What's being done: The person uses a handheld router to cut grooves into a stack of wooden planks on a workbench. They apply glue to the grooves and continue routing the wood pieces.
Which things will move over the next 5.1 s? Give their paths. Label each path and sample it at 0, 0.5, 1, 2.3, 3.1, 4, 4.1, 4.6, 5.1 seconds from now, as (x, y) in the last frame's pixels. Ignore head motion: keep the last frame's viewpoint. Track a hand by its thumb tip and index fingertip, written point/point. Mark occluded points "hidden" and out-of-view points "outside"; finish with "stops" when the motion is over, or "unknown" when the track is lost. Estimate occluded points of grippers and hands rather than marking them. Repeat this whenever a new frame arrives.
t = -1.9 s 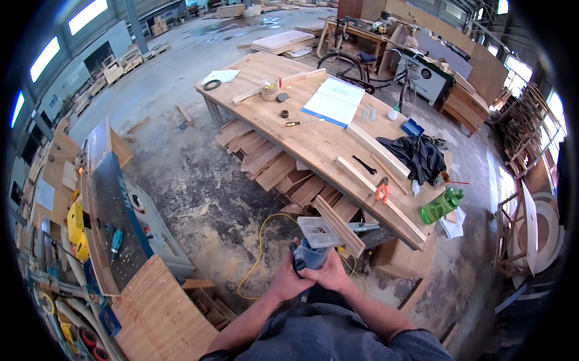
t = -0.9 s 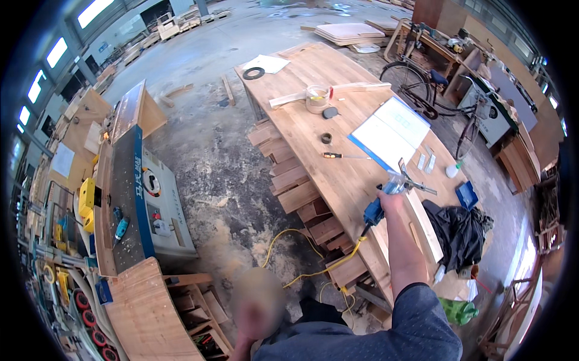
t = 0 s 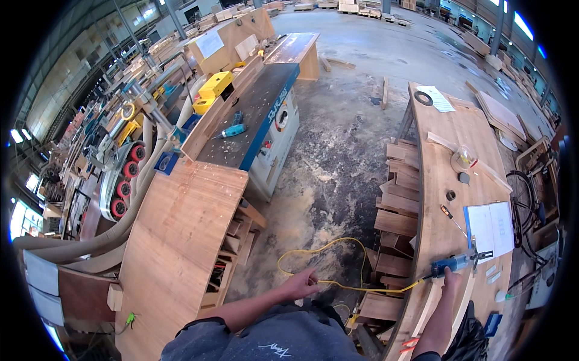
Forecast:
left hand: (321, 288)/(317, 268) (264, 289)/(266, 284) (254, 279)/(257, 274) outside outside outside outside (507, 336)/(506, 334) unknown
right hand: (449, 266)/(451, 272) (310, 346)/(312, 347) outside outside unknown

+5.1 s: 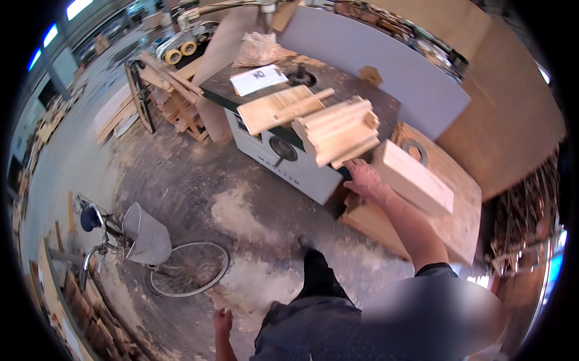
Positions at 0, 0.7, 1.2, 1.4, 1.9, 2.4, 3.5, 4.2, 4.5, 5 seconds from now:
ribbed curved wooden shell: (344, 138) (341, 143) (319, 134) (281, 163) (236, 345) outside hidden hidden hidden hidden
trough-shaped wooden shell: (330, 120) (326, 120) (309, 97) (265, 118) (176, 328) outside hidden hidden hidden hidden
left hand: (229, 312)/(226, 309) (269, 283)/(262, 283) (285, 249)/(276, 245) (280, 219)/(274, 211) (242, 349)/(234, 332) outside unknown
right hand: (348, 185)/(345, 163) (343, 128)/(336, 120) (334, 113)/(329, 99) (313, 137)/(306, 117) (245, 332)/(219, 320) outside unknown

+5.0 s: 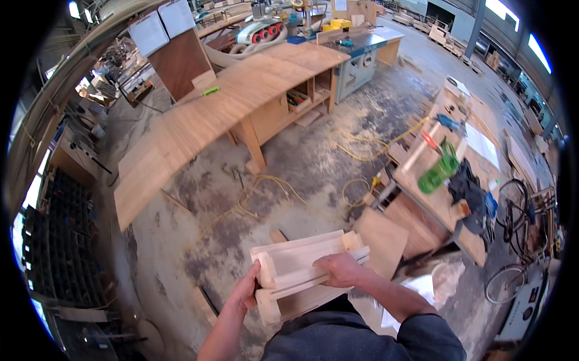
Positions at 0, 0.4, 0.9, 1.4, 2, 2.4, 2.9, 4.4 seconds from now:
ribbed curved wooden shell: (312, 293) (311, 194) (315, 113) (312, 80) (304, 66) (305, 66) (307, 62) (309, 66)
trough-shaped wooden shell: (306, 258) (304, 163) (313, 97) (303, 70) (294, 60) (292, 62) (283, 71) (294, 62)
left hand: (256, 262)/(271, 265) (272, 162)/(271, 169) (292, 96)/(293, 101) (284, 74)/(287, 80) (277, 64)/(281, 72) (276, 62)/(279, 70) (267, 73)/(269, 81) (305, 64)/(296, 68)
right hand: (323, 283)/(316, 265) (323, 191)/(316, 172) (324, 112)/(320, 102) (314, 73)/(310, 70) (299, 62)/(294, 60) (296, 63)/(303, 68) (307, 61)/(307, 64) (312, 62)/(313, 71)

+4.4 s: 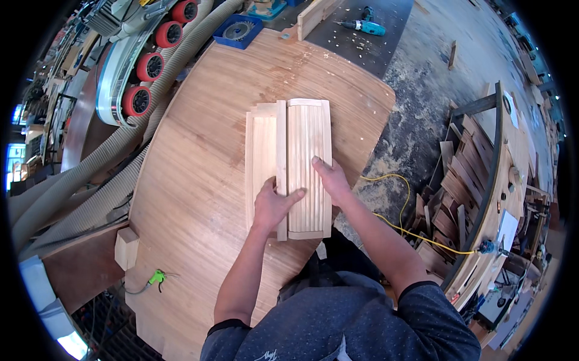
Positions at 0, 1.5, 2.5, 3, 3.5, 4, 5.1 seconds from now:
ribbed curved wooden shell: (308, 169) (248, 166) (258, 164) (259, 160) (261, 161) (251, 161) (233, 166)
trough-shaped wooden shell: (265, 162) (282, 169) (282, 164) (283, 152) (282, 145) (281, 161) (272, 164)
left hand: (301, 191)/(274, 178) (236, 190)/(243, 179) (253, 189)/(250, 180) (256, 183)/(252, 178) (259, 182)/(251, 175) (245, 182)/(248, 178) (225, 193)/(237, 183)
right hand: (314, 158)/(315, 160) (272, 161)/(290, 137) (278, 163)/(283, 152) (274, 159)/(284, 140) (272, 162)/(284, 142) (281, 160)/(283, 140) (276, 163)/(278, 143)

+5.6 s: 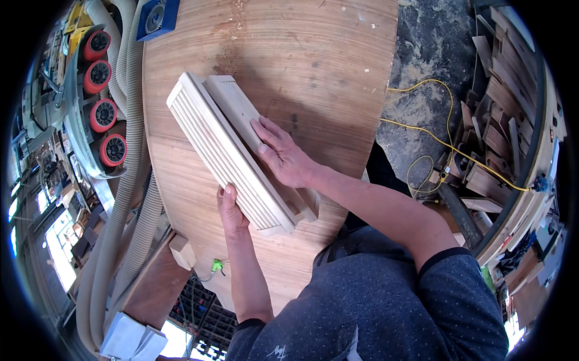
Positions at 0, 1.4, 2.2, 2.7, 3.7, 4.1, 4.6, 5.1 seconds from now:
ribbed curved wooden shell: (229, 155) (249, 142) (243, 147) (244, 143) (255, 118) (253, 121) (241, 129) (277, 160)
trough-shaped wooden shell: (258, 140) (260, 119) (264, 129) (267, 124) (327, 174) (319, 180) (276, 133) (295, 169)
left hand: (228, 187)/(236, 170) (236, 142)/(220, 130) (226, 150)/(224, 137) (229, 141)/(219, 132) (286, 170)/(267, 153) (295, 183)/(275, 164) (243, 170)/(233, 158) (411, 170)/(407, 133)
right hand: (261, 147)/(255, 122) (249, 138)/(254, 102) (245, 145)/(246, 116) (245, 140)/(249, 109) (308, 163)/(298, 141) (309, 169)/(305, 138) (351, 203)/(349, 182) (420, 204)/(420, 192)

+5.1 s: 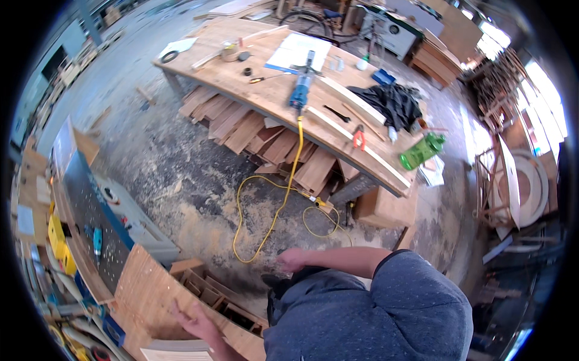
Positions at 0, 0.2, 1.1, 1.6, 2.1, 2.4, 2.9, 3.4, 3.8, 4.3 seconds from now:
ribbed curved wooden shell: (176, 355) (176, 355) (176, 355) (176, 355) (182, 353) (186, 350) (184, 355) outside outside (170, 342)
trough-shaped wooden shell: (179, 345) (179, 345) (179, 345) (179, 345) (179, 345) (179, 345) (179, 345) (183, 360) outside outside
long pale wooden strip: (351, 100) (351, 100) (351, 100) (347, 98) (349, 111) (225, 217) (184, 333) (177, 337) outside (180, 324)
left hand: (193, 304)/(174, 300) (222, 278)/(205, 267) (258, 258)/(242, 250) (260, 256)/(242, 249) (205, 336)/(188, 356) (195, 340)/outside (191, 345)/outside outside outside (182, 337)/(174, 355)
right hand: (281, 271)/(278, 265) (303, 257)/(302, 250) (366, 116)/(370, 107) (368, 114)/(372, 109) (352, 132)/(356, 133) (259, 241)/(257, 234) (204, 341)/(202, 331) (211, 346)/(197, 334) outside/(211, 358) (200, 324)/(194, 318)

